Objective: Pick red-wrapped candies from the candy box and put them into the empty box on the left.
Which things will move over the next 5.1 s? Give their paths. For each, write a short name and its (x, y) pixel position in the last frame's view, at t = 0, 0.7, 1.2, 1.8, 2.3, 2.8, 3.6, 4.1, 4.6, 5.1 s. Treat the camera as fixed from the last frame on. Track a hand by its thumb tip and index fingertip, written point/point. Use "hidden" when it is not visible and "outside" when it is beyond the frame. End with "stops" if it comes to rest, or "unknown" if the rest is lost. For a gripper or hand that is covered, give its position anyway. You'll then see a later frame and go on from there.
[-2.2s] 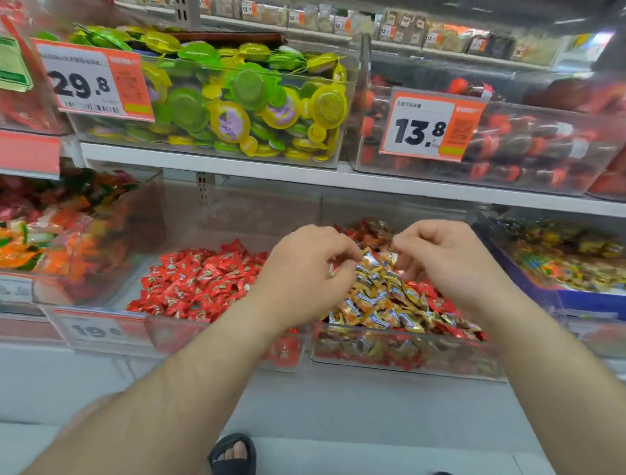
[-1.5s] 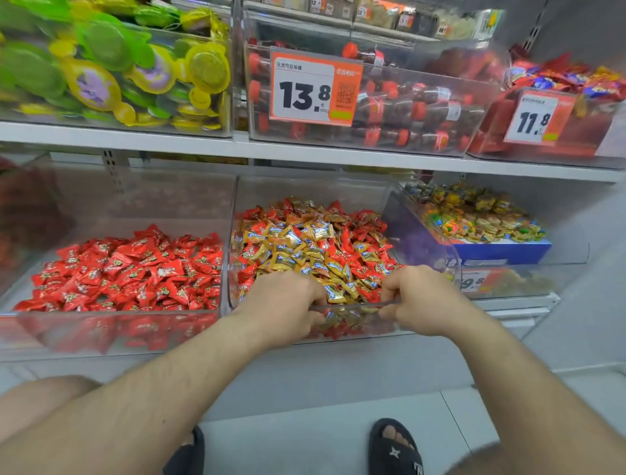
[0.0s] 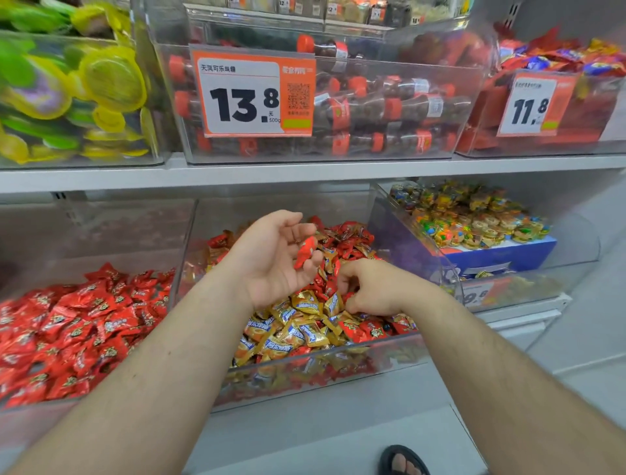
bunch of red-wrapped candies: (306, 252) (323, 234) hidden hidden (226, 257) (57, 291) hidden hidden hidden hidden
bunch of red-wrapped candies: hidden (404, 266) (401, 269) (397, 272) (357, 276) (161, 285) hidden hidden hidden hidden
left hand: (308, 220)/(319, 233) (330, 234)/(327, 251) (364, 328)/(370, 320) (359, 320)/(357, 311) (237, 222)/(251, 240) (68, 273)/(64, 256) outside outside outside/(5, 277) (226, 267)/(243, 251)
right hand: (350, 305)/(342, 295) (390, 248)/(381, 245) (392, 300)/(365, 291) (385, 254)/(374, 258) (353, 236)/(321, 257) (133, 228)/(116, 271) (76, 408)/(127, 349) outside/(10, 298) (13, 335)/(43, 301) (271, 289)/(262, 293)

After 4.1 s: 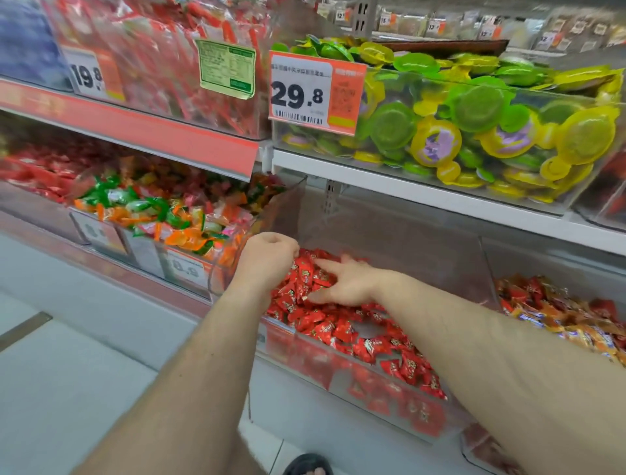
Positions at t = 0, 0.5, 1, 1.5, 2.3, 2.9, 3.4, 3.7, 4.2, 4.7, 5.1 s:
bunch of red-wrapped candies: hidden hidden hidden hidden hidden hidden hidden hidden hidden outside (619, 363)
left hand: (293, 243)/(299, 249) (356, 263)/(364, 256) (589, 340)/(610, 331) (532, 321)/(568, 300) (552, 337)/(589, 334) (549, 355)/(576, 356) (564, 392)/(601, 405) (625, 420)/(613, 405) outside outside outside
right hand: (305, 299)/(314, 260) (350, 300)/(354, 278) outside (562, 450)/(513, 388) outside (578, 446)/(562, 384) outside/(615, 384) outside outside outside/(621, 382) (616, 393)/outside

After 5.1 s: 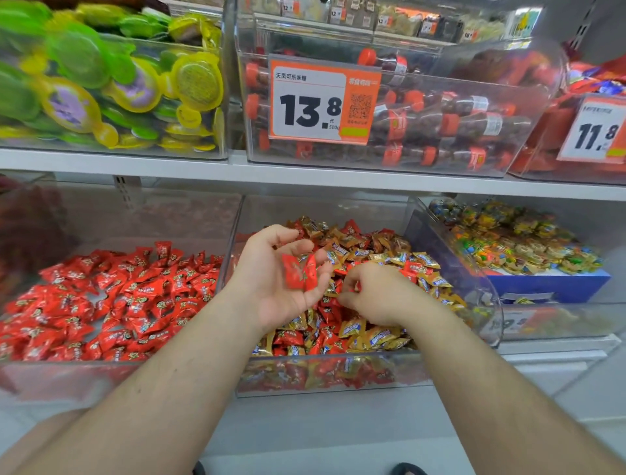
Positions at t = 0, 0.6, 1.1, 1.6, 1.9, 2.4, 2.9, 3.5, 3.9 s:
bunch of red-wrapped candies: (394, 252) (386, 243) (360, 254) (189, 256) hidden hidden hidden hidden hidden
bunch of red-wrapped candies: (300, 271) (287, 253) (274, 236) (115, 272) hidden hidden hidden hidden hidden
bunch of red-wrapped candies: hidden hidden hidden hidden hidden hidden hidden (342, 270) (391, 270)
left hand: (307, 237)/(315, 247) (274, 321)/(289, 314) (278, 227)/(274, 234) (112, 249)/(136, 251) (59, 244)/(116, 259) (162, 211)/(201, 211) (268, 313)/(287, 316) (298, 299)/(312, 273) (352, 321)/(343, 326)
right hand: (336, 292)/(346, 296) (375, 229)/(364, 223) (363, 224)/(337, 244) (178, 214)/(170, 235) (160, 229)/(180, 262) (286, 185)/(256, 204) (355, 290)/(332, 287) (341, 284)/(324, 269) (377, 257)/(381, 260)

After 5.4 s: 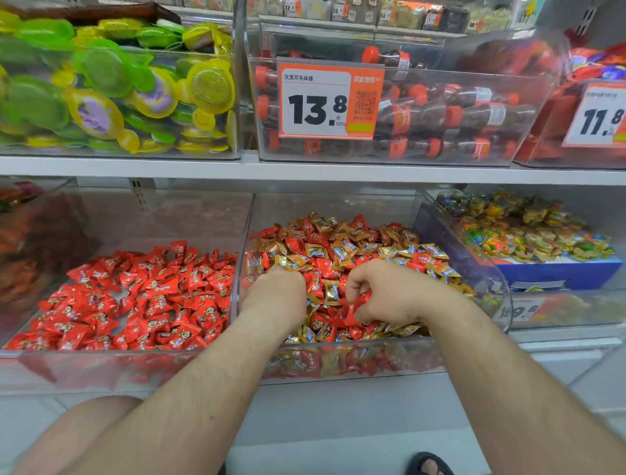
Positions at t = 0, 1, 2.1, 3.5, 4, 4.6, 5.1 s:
bunch of red-wrapped candies: (358, 306) (229, 249) hidden hidden hidden hidden hidden
bunch of red-wrapped candies: hidden hidden hidden (417, 262) (399, 299) hidden hidden
left hand: (276, 296)/(291, 289) (158, 249)/(174, 239) (254, 254)/(258, 230) (274, 315)/(295, 312) (325, 312)/(331, 290) (319, 303)/(308, 305) (354, 304)/(340, 306)
right hand: (352, 318)/(348, 304) (211, 218)/(206, 232) (307, 231)/(298, 228) (414, 264)/(403, 254) (393, 321)/(377, 289) (362, 326)/(346, 301) (427, 261)/(408, 238)

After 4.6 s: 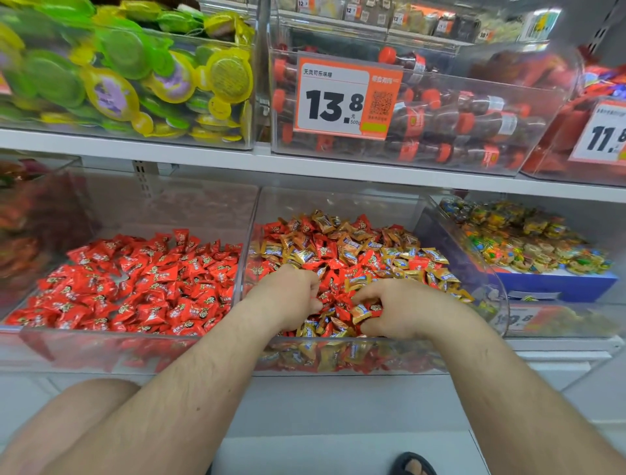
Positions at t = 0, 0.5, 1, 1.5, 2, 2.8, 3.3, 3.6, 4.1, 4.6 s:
bunch of red-wrapped candies: hidden hidden (418, 264) (420, 276) (422, 289) (363, 268) (319, 253) (193, 230) hidden hidden
bunch of red-wrapped candies: hidden hidden hidden (326, 281) (332, 282) (308, 272) (191, 262) (131, 258) hidden hidden
left hand: (319, 298)/(309, 300) (354, 302)/(339, 303) (349, 296)/(331, 298) (343, 241)/(345, 258) (345, 268)/(352, 273) (313, 259)/(331, 243) (194, 240)/(213, 237) (127, 239)/(137, 230) (96, 255)/(123, 232) (100, 299)/(88, 321)
right hand: (360, 324)/(346, 298) (429, 264)/(411, 241) (425, 256)/(415, 252) (407, 310)/(404, 297) (397, 298)/(401, 283) (367, 299)/(365, 291) (315, 227)/(311, 252) (177, 209)/(179, 226) (143, 239)/(162, 244) (134, 232)/(158, 267)

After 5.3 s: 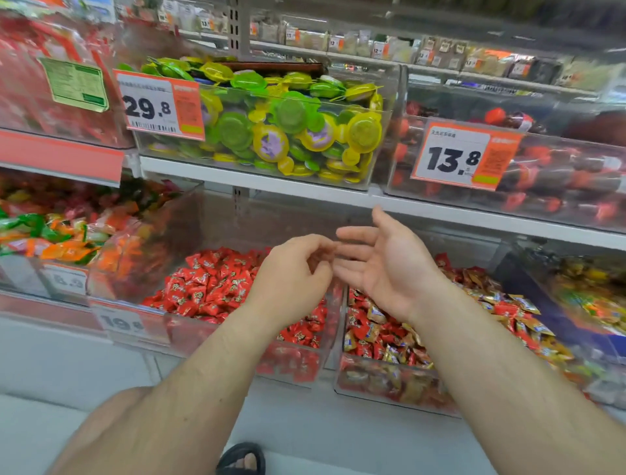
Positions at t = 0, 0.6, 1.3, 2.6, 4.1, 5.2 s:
bunch of red-wrapped candies: hidden hidden (489, 294) hidden (506, 301) hidden
bunch of red-wrapped candies: hidden hidden (404, 313) hidden (431, 275) hidden
left hand: (323, 263)/(340, 251) (372, 316)/(379, 318) (405, 304)/(419, 279) (375, 320)/(379, 315) (433, 286)/(415, 286) (262, 297)/(270, 266)
right hand: (370, 210)/(334, 238) (453, 317)/(441, 316) (492, 288)/(475, 277) (451, 296)/(437, 292) (506, 279)/(487, 279) (303, 249)/(293, 268)

